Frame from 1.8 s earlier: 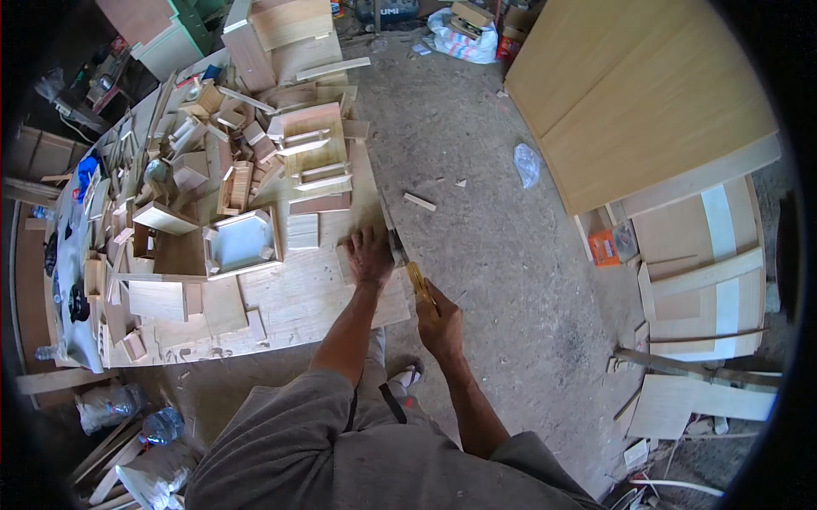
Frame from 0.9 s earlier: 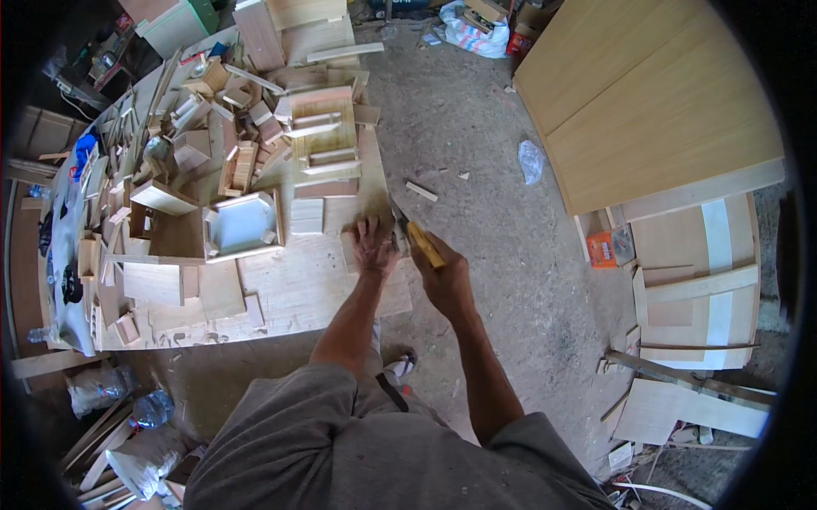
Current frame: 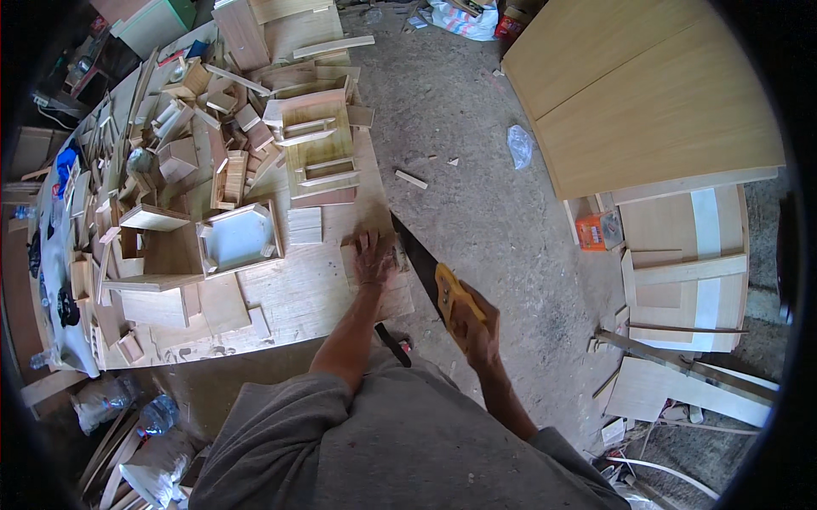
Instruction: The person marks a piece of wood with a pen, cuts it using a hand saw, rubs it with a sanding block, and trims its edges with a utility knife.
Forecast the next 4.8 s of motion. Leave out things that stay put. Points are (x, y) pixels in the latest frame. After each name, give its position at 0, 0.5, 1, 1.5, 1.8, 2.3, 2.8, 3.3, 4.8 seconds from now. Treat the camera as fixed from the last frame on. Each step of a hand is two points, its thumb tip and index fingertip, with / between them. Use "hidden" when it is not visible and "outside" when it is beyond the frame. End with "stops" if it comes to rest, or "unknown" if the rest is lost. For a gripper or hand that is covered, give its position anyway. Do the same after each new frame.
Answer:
hand saw with yellow handle: (431, 272) (415, 283) (416, 289) (419, 300) (418, 305) (418, 305) (418, 306) (418, 312) (419, 296)
left hand: (393, 252)/(389, 233) (390, 238)/(384, 227) (393, 236)/(384, 225) (392, 235)/(383, 225) (389, 236)/(383, 223) (384, 240)/(383, 220) (382, 242)/(381, 223) (386, 241)/(385, 222) (390, 240)/(386, 224)
right hand: (460, 295)/(454, 285) (435, 335)/(435, 315) (438, 350)/(436, 331) (441, 358)/(439, 339) (443, 357)/(441, 339) (432, 360)/(436, 341) (432, 354)/(437, 341) (434, 355)/(439, 343) (432, 346)/(439, 332)

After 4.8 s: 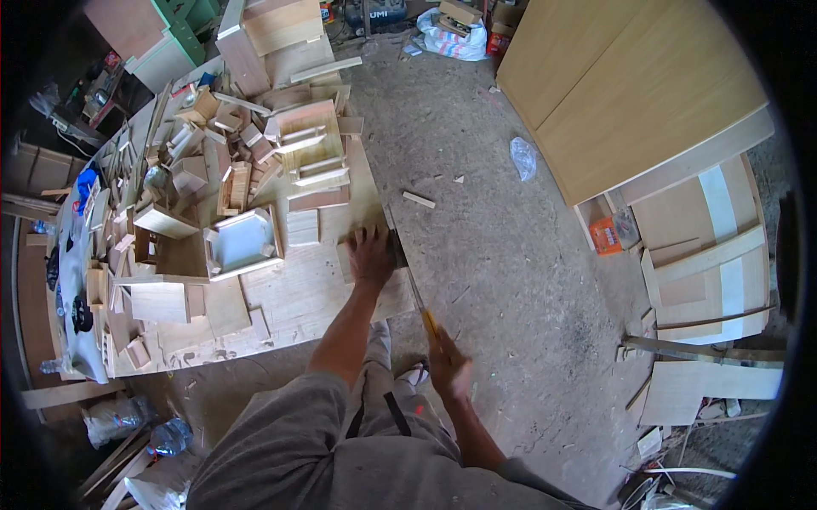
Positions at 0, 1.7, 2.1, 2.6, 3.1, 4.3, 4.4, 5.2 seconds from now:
hand saw with yellow handle: (417, 293) (419, 307) (420, 295) (414, 277) (413, 270) (413, 281) (413, 267) (406, 266)
right hand: (434, 345)/(440, 331) (436, 340)/(442, 323) (440, 341)/(446, 324) (436, 316)/(441, 303) (435, 314)/(440, 300) (436, 310)/(439, 295) (435, 293)/(440, 280) (418, 307)/(427, 287)

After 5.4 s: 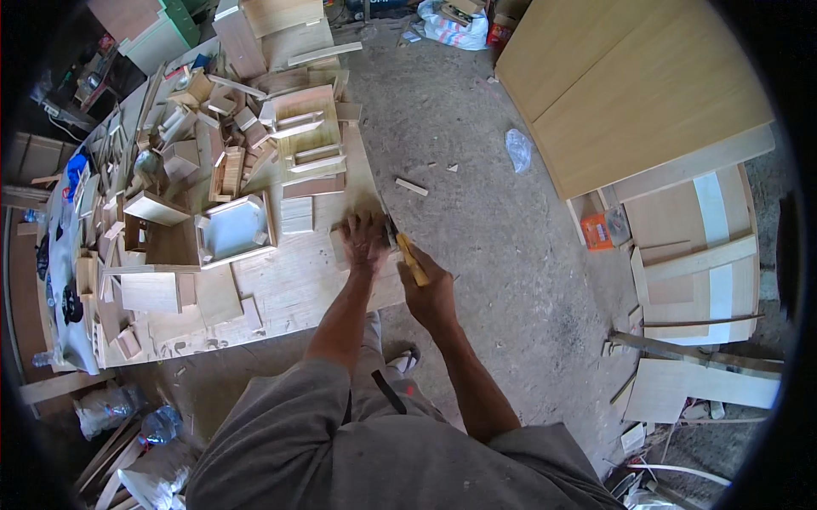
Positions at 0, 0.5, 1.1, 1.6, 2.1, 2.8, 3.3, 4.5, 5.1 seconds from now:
hand saw with yellow handle: (401, 238) (396, 266) (395, 256) (399, 257) (400, 261) (419, 265) (416, 266) (412, 269) (402, 253)
small rectangular plywood piece: (364, 241) (355, 252) (356, 249) (359, 247) (356, 249) (357, 249) (361, 257) (354, 273) (359, 268)
left hand: (384, 238)/(378, 224) (375, 233)/(368, 220) (377, 235)/(373, 222) (378, 234)/(373, 223) (373, 231)/(369, 218) (376, 233)/(370, 219) (382, 248)/(378, 234) (377, 258)/(372, 242) (375, 259)/(370, 239)
right hand: (410, 280)/(418, 260) (408, 294)/(417, 274) (409, 288)/(418, 267) (409, 295)/(417, 274) (408, 291)/(416, 269) (439, 296)/(450, 277) (436, 273)/(431, 275) (429, 262)/(424, 267) (413, 262)/(411, 264)

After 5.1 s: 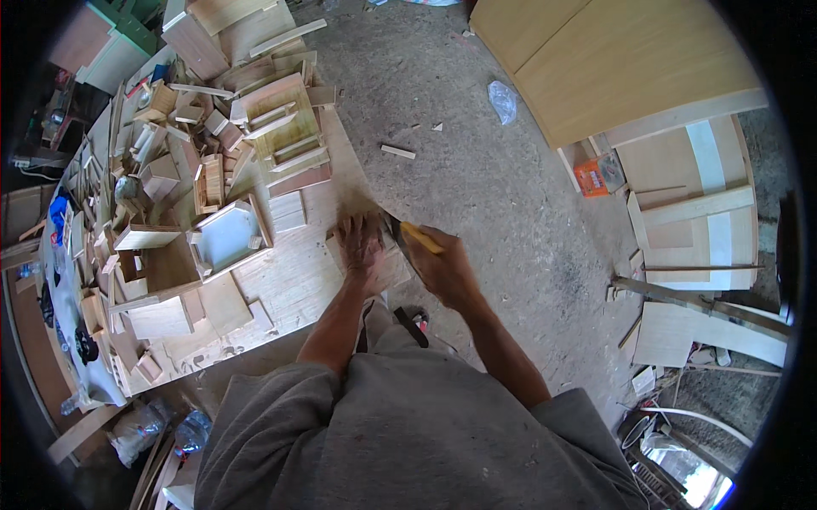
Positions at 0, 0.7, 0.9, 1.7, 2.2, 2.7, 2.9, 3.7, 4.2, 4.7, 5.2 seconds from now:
hand saw with yellow handle: (402, 233) (514, 282) (521, 288) (522, 130) (463, 25) outside outside outside (134, 6) (107, 64) (86, 158)
small rectangular plywood piece: (360, 245) (372, 237) (379, 242) (398, 260) (415, 133) outside outside outside (195, 14) (142, 73) (152, 74)
left hand: (374, 234)/(366, 214) (383, 250)/(378, 210) (368, 225)/(383, 201) (354, 254)/(368, 253) (400, 110)/(395, 111) outside outside outside (187, 24)/(182, 28) (134, 88)/(133, 91) (162, 68)/(157, 76)
right hand: (415, 242)/(412, 242) (513, 280)/(514, 278) (526, 283)/(528, 282) (535, 122)/(531, 119) (477, 9)/(474, 12) outside outside outside outside (112, 52)/(117, 50) (86, 149)/(90, 143)

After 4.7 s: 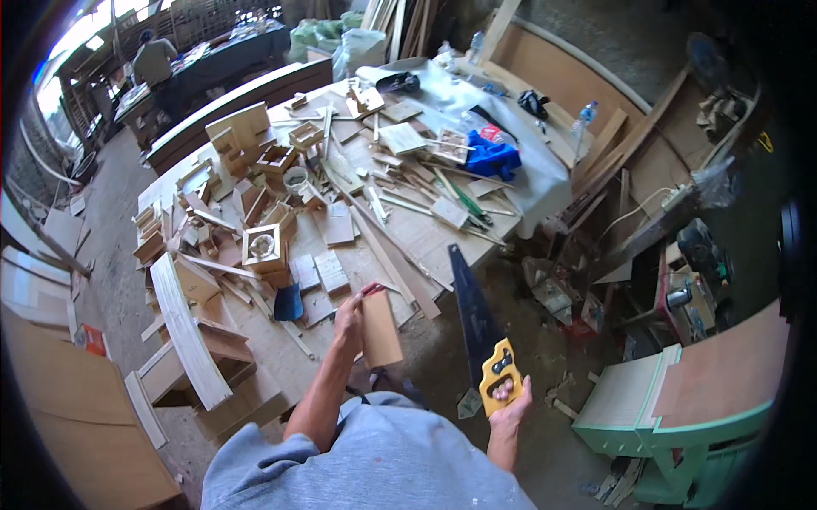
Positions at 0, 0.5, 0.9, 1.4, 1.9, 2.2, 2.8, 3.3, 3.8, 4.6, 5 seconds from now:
hand saw with yellow handle: (484, 331) (425, 204) (403, 206) (409, 203) stops
small rectangular plywood piece: (379, 329) (344, 322) (380, 309) (381, 285) (398, 277) (389, 287) (394, 301) (389, 282) (400, 288) (377, 304) (341, 329)
dark blue sanding block: (288, 303) (288, 303) (288, 303) (288, 303) (282, 303) (335, 285) (388, 271) (414, 241) (412, 239) (442, 243) (476, 244)
left hand: (358, 292)/(371, 296) (305, 317)/(317, 311) (343, 310)/(348, 309) (358, 279)/(365, 285) (294, 299)/(290, 303) (327, 286)/(324, 286) (372, 285)/(371, 280) (392, 282)/(377, 271) (401, 286)/(394, 277) (374, 300)/(367, 294) (337, 326)/(331, 322)
right hand: (532, 373)/(516, 378) (470, 226)/(458, 231) (445, 218)/(439, 221) (397, 305)/(382, 261) (400, 272)/(387, 283) (392, 279)/(382, 285) (401, 289)/(382, 266) (415, 249)/(401, 258) (409, 263)/(399, 247) (434, 245)/(440, 247) (480, 236)/(483, 240)

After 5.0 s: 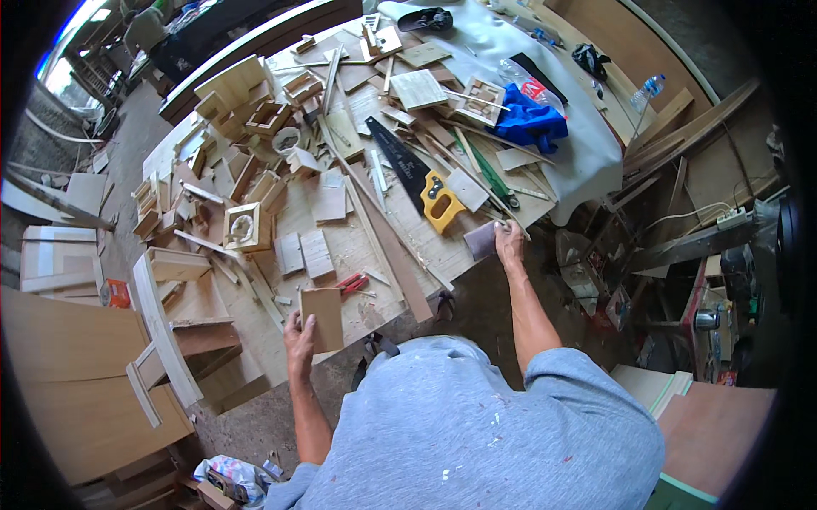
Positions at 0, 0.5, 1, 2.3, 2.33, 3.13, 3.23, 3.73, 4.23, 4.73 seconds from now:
small rectangular plywood piece: (320, 320) (320, 351) (326, 350) (325, 348) (324, 348) (330, 333) stops
dark blue sanding block: (484, 240) (460, 223) hidden (375, 226) stops
red utility knife: (346, 287) (346, 287) (346, 287) (320, 308) (318, 308) (349, 348) (350, 347) (346, 344) stops
left hand: (315, 319)/(312, 311) (315, 357)/(297, 345) (318, 355)/(306, 340) (313, 350)/(307, 343) (311, 348)/(304, 342) (327, 331)/(314, 318) stops
right hand: (496, 220)/(501, 224) (449, 227)/(447, 217) (506, 284)/(512, 281) (352, 290)/(335, 278) (352, 291)/(334, 279) (368, 345)/(377, 344) (367, 346)/(377, 344) (365, 341)/(373, 340) (361, 339)/(370, 336) (360, 336)/(369, 331)

